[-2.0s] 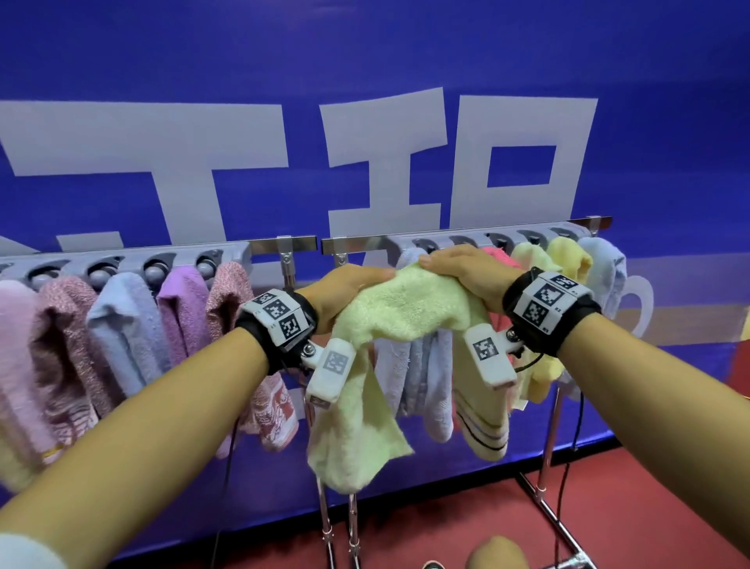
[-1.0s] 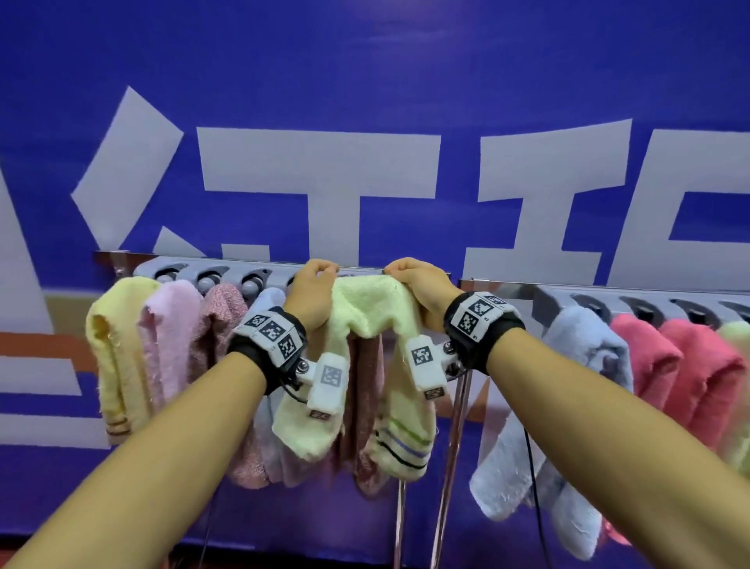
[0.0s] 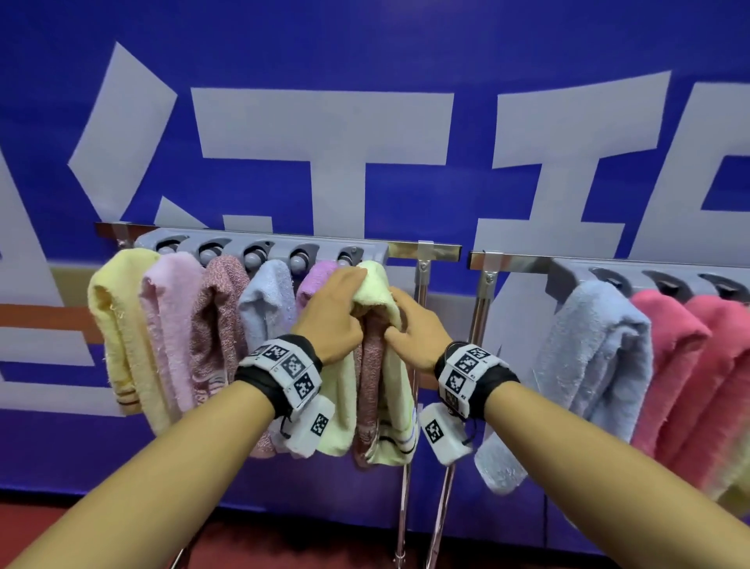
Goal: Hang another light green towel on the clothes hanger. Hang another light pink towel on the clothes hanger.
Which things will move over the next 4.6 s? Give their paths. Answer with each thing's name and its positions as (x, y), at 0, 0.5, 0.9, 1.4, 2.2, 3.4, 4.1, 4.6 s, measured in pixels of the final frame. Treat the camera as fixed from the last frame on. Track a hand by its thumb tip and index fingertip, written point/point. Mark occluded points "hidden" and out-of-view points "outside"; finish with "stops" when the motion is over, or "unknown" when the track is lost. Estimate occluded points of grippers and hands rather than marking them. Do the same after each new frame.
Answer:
light green towel with striped end: (376, 296) (387, 293) (372, 296) (381, 317) (333, 421) stops
left hand: (349, 319)/(363, 275) (344, 293)/(355, 262) (344, 327)/(359, 283) (338, 339)/(351, 303) (351, 393)/(341, 333) outside/(352, 537) outside outside
right hand: (389, 331)/(379, 289) (403, 274)/(384, 270) (387, 314)/(384, 292) (392, 350)/(398, 348) (400, 407)/(403, 356) outside outside outside

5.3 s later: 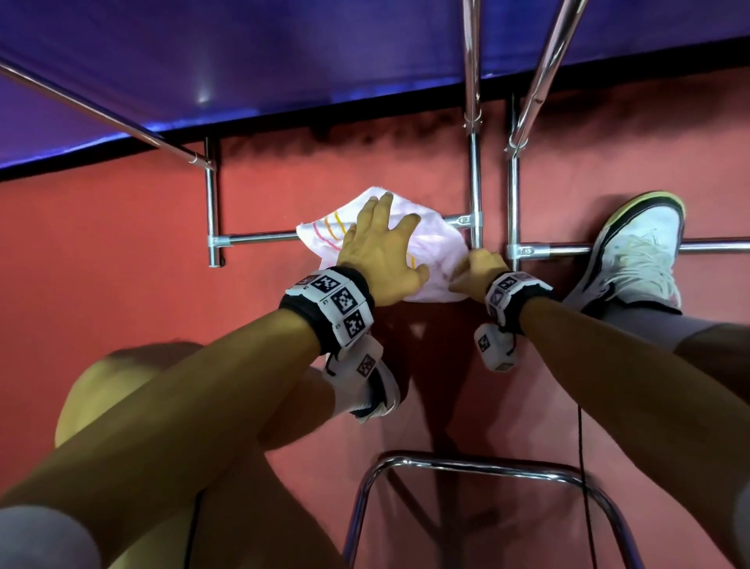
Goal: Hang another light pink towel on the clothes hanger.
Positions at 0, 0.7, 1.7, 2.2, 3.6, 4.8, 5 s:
light pink towel with striped end: (412, 244) (477, 228) (505, 365) (481, 375) (516, 370) (530, 315) (510, 309)
left hand: (425, 266)/(413, 214) (408, 223)/(418, 204) (449, 307)/(432, 364) (485, 390)/(444, 389) (503, 363)/(500, 351) (379, 301)/(361, 320) (311, 268)/(318, 276)
right hand: (448, 288)/(451, 281) (490, 165)/(460, 131) (596, 306)/(570, 302) (660, 316)/(605, 282) (530, 350)/(521, 348) outside outside

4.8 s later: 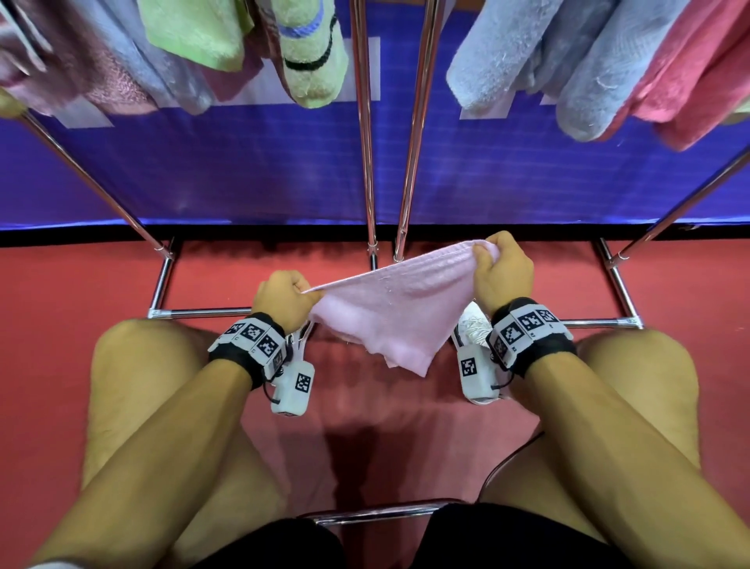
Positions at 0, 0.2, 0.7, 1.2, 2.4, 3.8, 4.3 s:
light pink towel with striped end: (398, 305) (389, 301) (392, 308) (399, 314) (400, 321) (391, 294) (396, 292)
left hand: (320, 293)/(308, 300) (288, 262)/(291, 266) (333, 257)/(329, 282) (388, 271)/(391, 263) (394, 269)/(399, 281) (330, 239)/(339, 250) (348, 236)/(348, 257)
right hand: (481, 245)/(480, 249) (485, 247)/(485, 253) (448, 260)/(451, 258) (417, 282)/(395, 270) (395, 270)/(399, 278) (429, 251)/(432, 243) (441, 250)/(440, 243)

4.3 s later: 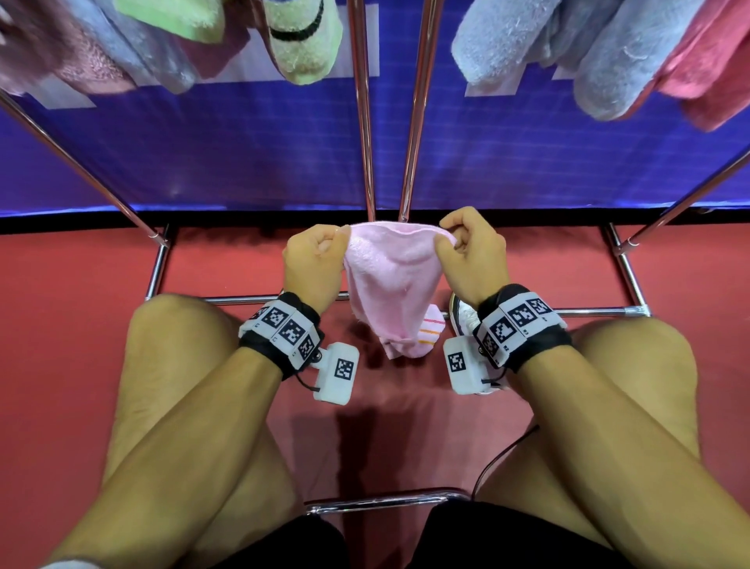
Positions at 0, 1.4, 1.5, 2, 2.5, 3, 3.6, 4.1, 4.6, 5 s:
light pink towel with striped end: (395, 285) (398, 309) (398, 309) (393, 311) (396, 303) (400, 296) (393, 295) (383, 281) (352, 116) hidden
left hand: (345, 226)/(345, 248) (399, 272)/(406, 258) (400, 267)/(404, 257) (387, 272)/(387, 269) (376, 255)/(381, 254) (377, 248)/(389, 244) (366, 238)/(381, 235) (346, 176)/(358, 161) unknown
right hand: (444, 239)/(442, 233) (396, 260)/(402, 265) (397, 260)/(401, 264) (418, 279)/(413, 270) (414, 268)/(428, 269) (414, 254)/(429, 256) (399, 244)/(414, 200) (392, 186)/(408, 172) unknown

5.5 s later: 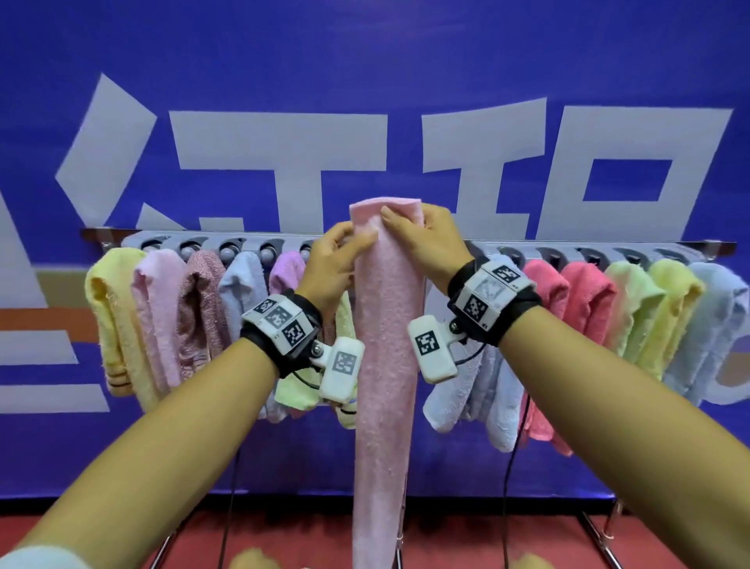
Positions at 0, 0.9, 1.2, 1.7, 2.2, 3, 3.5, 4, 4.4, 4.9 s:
light pink towel with striped end: (386, 381) (373, 373) (358, 362) (360, 328) (371, 357) (365, 334) (301, 318) (264, 296) (298, 289) (297, 305)
left hand: (375, 233)/(376, 231) (400, 290)/(406, 301) (380, 308)/(367, 327) (378, 273)/(387, 291) (374, 277)/(387, 290) (361, 278)/(380, 300) (291, 274)/(288, 279) (250, 280)/(251, 242) (266, 261)/(274, 242) (277, 279)/(277, 249)
right hand: (383, 212)/(375, 215) (377, 261)/(366, 292) (368, 287)/(366, 312) (397, 271)/(395, 300) (363, 287)/(352, 305) (371, 303)/(368, 316) (299, 265)/(287, 282) (255, 226)/(252, 236) (305, 238)/(306, 240) (297, 249)/(307, 254)

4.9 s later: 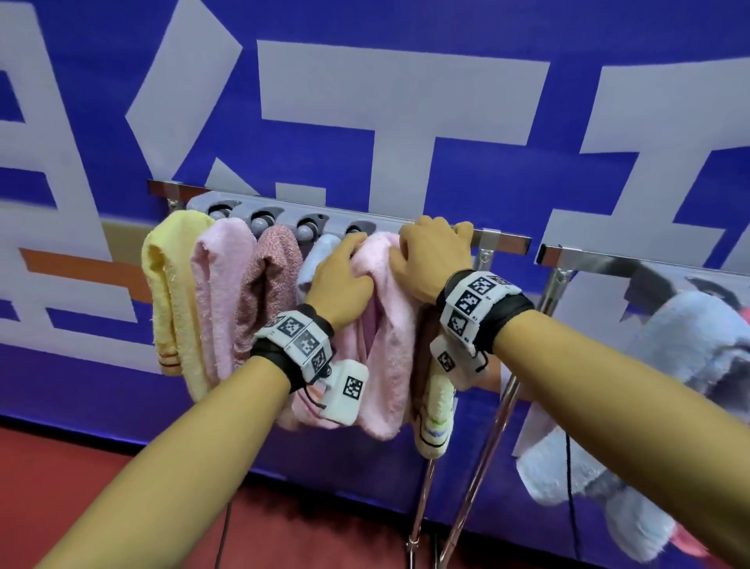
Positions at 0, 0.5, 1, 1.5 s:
light pink towel with striped end: (387, 317) (382, 330) (384, 327) (379, 336)
left hand: (366, 279)/(370, 239) (381, 292)/(367, 232) (392, 310)/(376, 248) (369, 278)/(356, 260)
right hand: (397, 243)/(408, 250) (424, 334)/(425, 326) (414, 324)/(405, 312) (445, 298)/(443, 265)

